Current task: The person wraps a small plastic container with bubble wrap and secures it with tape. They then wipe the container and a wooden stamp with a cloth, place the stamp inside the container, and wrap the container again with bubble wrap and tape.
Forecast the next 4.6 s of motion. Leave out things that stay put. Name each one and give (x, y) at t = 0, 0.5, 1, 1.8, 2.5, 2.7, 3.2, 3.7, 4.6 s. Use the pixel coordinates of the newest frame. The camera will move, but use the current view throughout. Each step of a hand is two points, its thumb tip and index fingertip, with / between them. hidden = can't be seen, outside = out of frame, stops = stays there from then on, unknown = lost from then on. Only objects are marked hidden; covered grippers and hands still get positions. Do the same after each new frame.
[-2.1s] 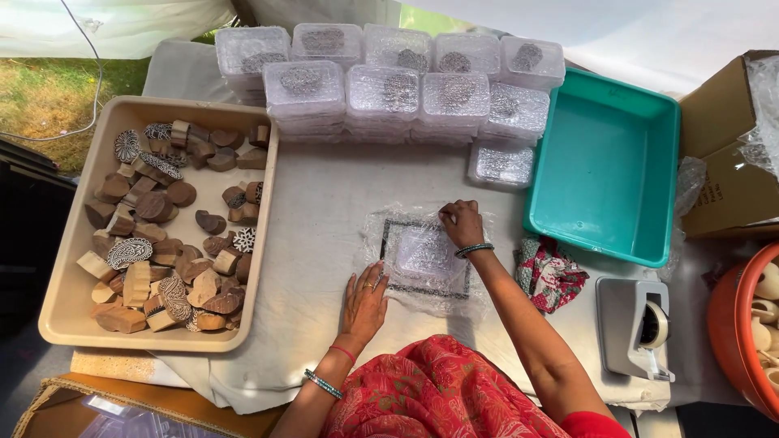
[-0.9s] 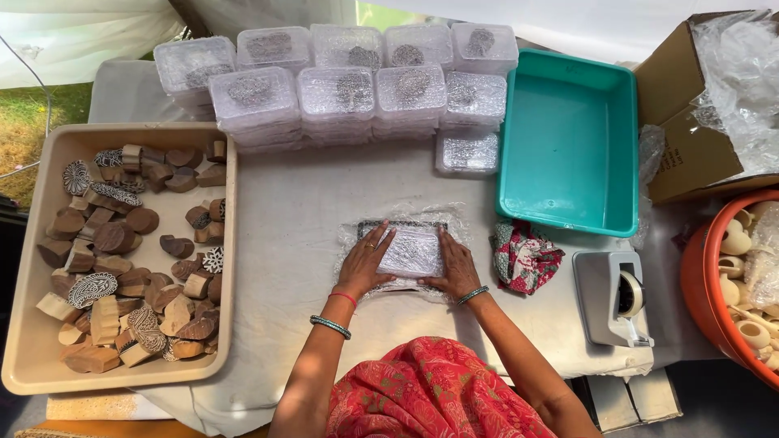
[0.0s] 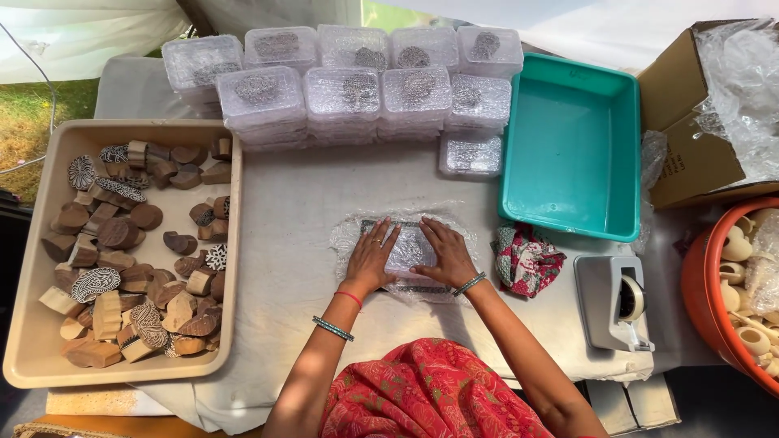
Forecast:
sheet of bubble wrap: (407, 253) (410, 256) (413, 259) (408, 241) (413, 233) stops
left hand: (396, 279)/(398, 224) (402, 287)/(399, 223) (397, 277)/(391, 219) (374, 252)/(348, 235) (389, 272)/(389, 272) (379, 272)/(388, 272) (401, 262)/(413, 248) (403, 269)/(419, 250) (410, 251)/(409, 243)
right hand: (415, 271)/(424, 223) (418, 285)/(438, 227) (427, 282)/(443, 229) (457, 250)/(469, 233) (432, 278)/(428, 277) (428, 274)/(426, 275) (427, 274)/(427, 276) (459, 277)/(468, 268) (410, 312)/(404, 292)

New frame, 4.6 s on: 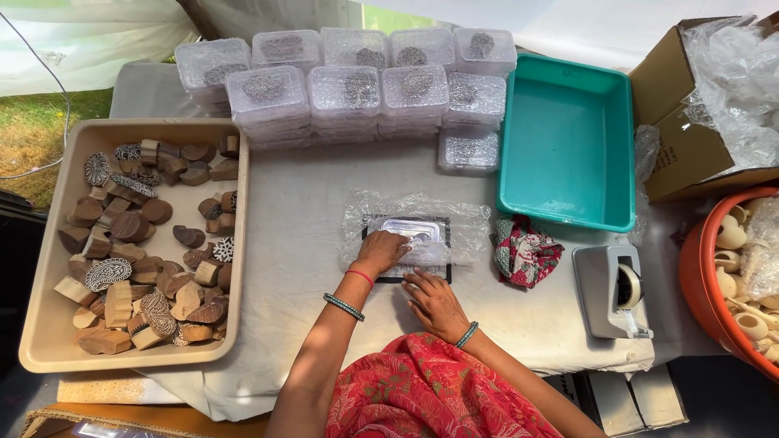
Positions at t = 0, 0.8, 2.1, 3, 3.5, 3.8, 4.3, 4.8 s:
left hand: (409, 248)/(408, 240) (408, 279)/(412, 257) (421, 269)/(417, 241) (390, 243)/(397, 225) (362, 240)/(371, 240) (336, 255)/(343, 249) (388, 260)/(403, 243) (388, 260)/(403, 243)
right hand: (409, 306)/(403, 287) (419, 257)/(419, 235) (415, 203)/(425, 183) (409, 252)/(402, 233) (405, 259)/(407, 229) (403, 257)/(402, 246) (438, 255)/(438, 242) (452, 271)/(449, 261)

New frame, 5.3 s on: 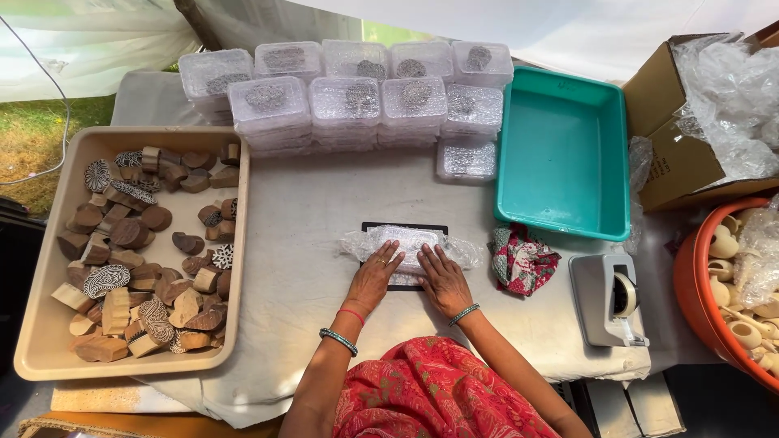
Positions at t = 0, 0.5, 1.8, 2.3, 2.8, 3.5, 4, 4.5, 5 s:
strip of clear tape: hidden hidden hidden (629, 330) (632, 332) (634, 364) (629, 370) (426, 244) (424, 256)
right hand: (419, 280)/(419, 252) (423, 283)/(424, 255) (524, 306)/(525, 297) (637, 334)/(635, 334) (638, 334)/(639, 333) (640, 356)/(636, 363) (622, 365)/(623, 372) (425, 242)/(428, 250) (424, 251)/(434, 258)

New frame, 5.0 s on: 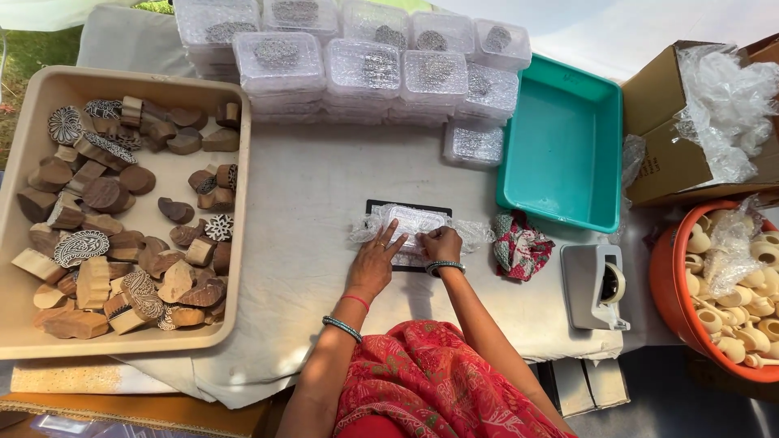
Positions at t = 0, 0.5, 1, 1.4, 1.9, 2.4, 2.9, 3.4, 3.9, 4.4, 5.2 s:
sheet of bubble wrap: (415, 231) (414, 232) (403, 230) (406, 228) (403, 231) (398, 232) stops
left hand: (385, 261)/(407, 233) (383, 259)/(403, 233) (382, 253)/(387, 230) (374, 229)/(379, 215) (417, 262)/(435, 240) (424, 258)/(431, 243) (422, 257)/(431, 243) (421, 256)/(430, 243) (420, 257)/(428, 232) (424, 228)/(411, 213) (405, 224)/(405, 211)
right hand: (418, 233)/(427, 240) (439, 260)/(455, 274) (422, 276)/(429, 244) (448, 264)/(451, 255) (437, 256)/(440, 250) (454, 232)/(460, 216) (440, 250)/(438, 237) (443, 242)/(455, 240) (442, 236)/(447, 228) (407, 253)/(415, 232) (430, 252)/(431, 238)

